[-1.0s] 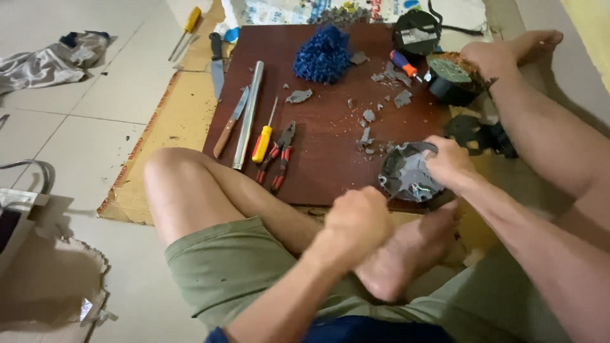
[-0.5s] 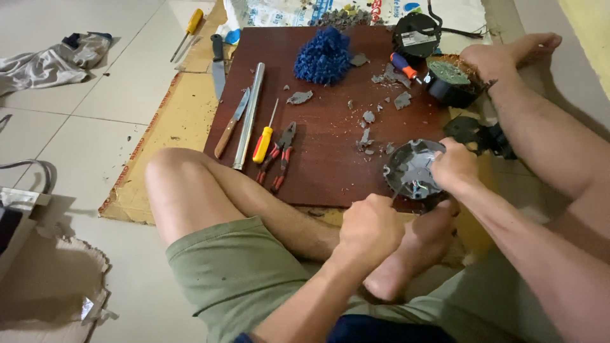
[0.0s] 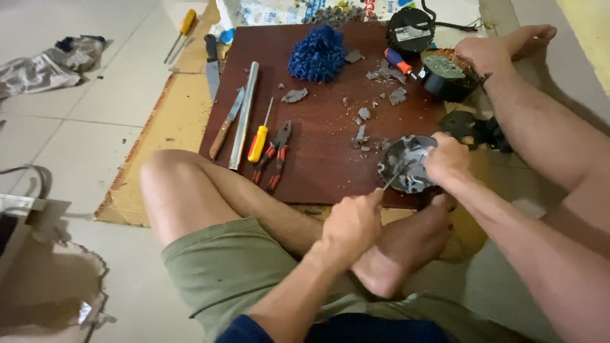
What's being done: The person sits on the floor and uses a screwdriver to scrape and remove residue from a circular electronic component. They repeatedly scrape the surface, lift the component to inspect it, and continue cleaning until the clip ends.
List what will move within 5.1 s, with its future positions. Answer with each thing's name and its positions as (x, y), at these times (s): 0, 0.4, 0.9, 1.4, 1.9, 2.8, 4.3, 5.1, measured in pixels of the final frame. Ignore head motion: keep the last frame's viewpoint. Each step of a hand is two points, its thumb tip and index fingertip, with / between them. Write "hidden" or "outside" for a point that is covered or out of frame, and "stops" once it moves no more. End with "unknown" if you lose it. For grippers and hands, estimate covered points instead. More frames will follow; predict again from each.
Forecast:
round black housing with gray residue: (409, 165) (408, 162) (404, 162) (406, 163) (408, 163) (402, 162) (416, 87) (432, 121)
thin metal-shaft screwdriver: (389, 183) (386, 181) (378, 175) (373, 172) (397, 164) (376, 166) (324, 170) (326, 122)
left hand: (370, 210)/(382, 199) (368, 205)/(373, 206) (369, 201)/(373, 194) (365, 185)/(365, 188) (389, 183)/(395, 178) (358, 195)/(364, 180) (315, 188)/(319, 180) (314, 143)/(313, 136)
right hand: (431, 149)/(429, 143) (432, 148)/(431, 141) (427, 149)/(427, 141) (429, 150)/(428, 144) (429, 151)/(428, 147) (422, 151)/(427, 141) (409, 108)/(434, 89) (453, 124)/(448, 128)

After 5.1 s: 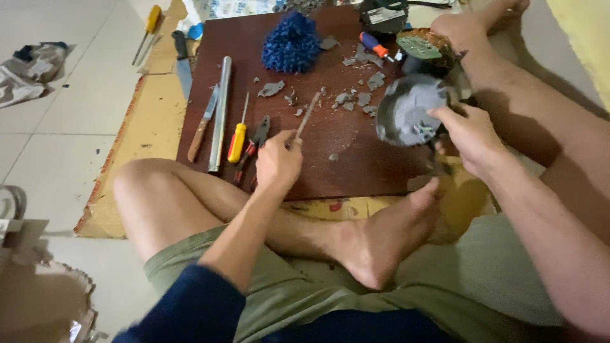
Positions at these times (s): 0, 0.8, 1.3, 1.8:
round black housing with gray residue: (413, 111) (385, 151) (376, 161) (372, 153)
thin metal-shaft screwdriver: (305, 120) (358, 180) (350, 189) (352, 183)
left hand: (295, 143)/(294, 135) (338, 195)/(344, 197) (330, 201)/(335, 202) (337, 197)/(342, 197)
right hand: (434, 111)/(429, 116) (412, 138)/(409, 125) (402, 152)/(385, 127) (394, 147)/(375, 114)

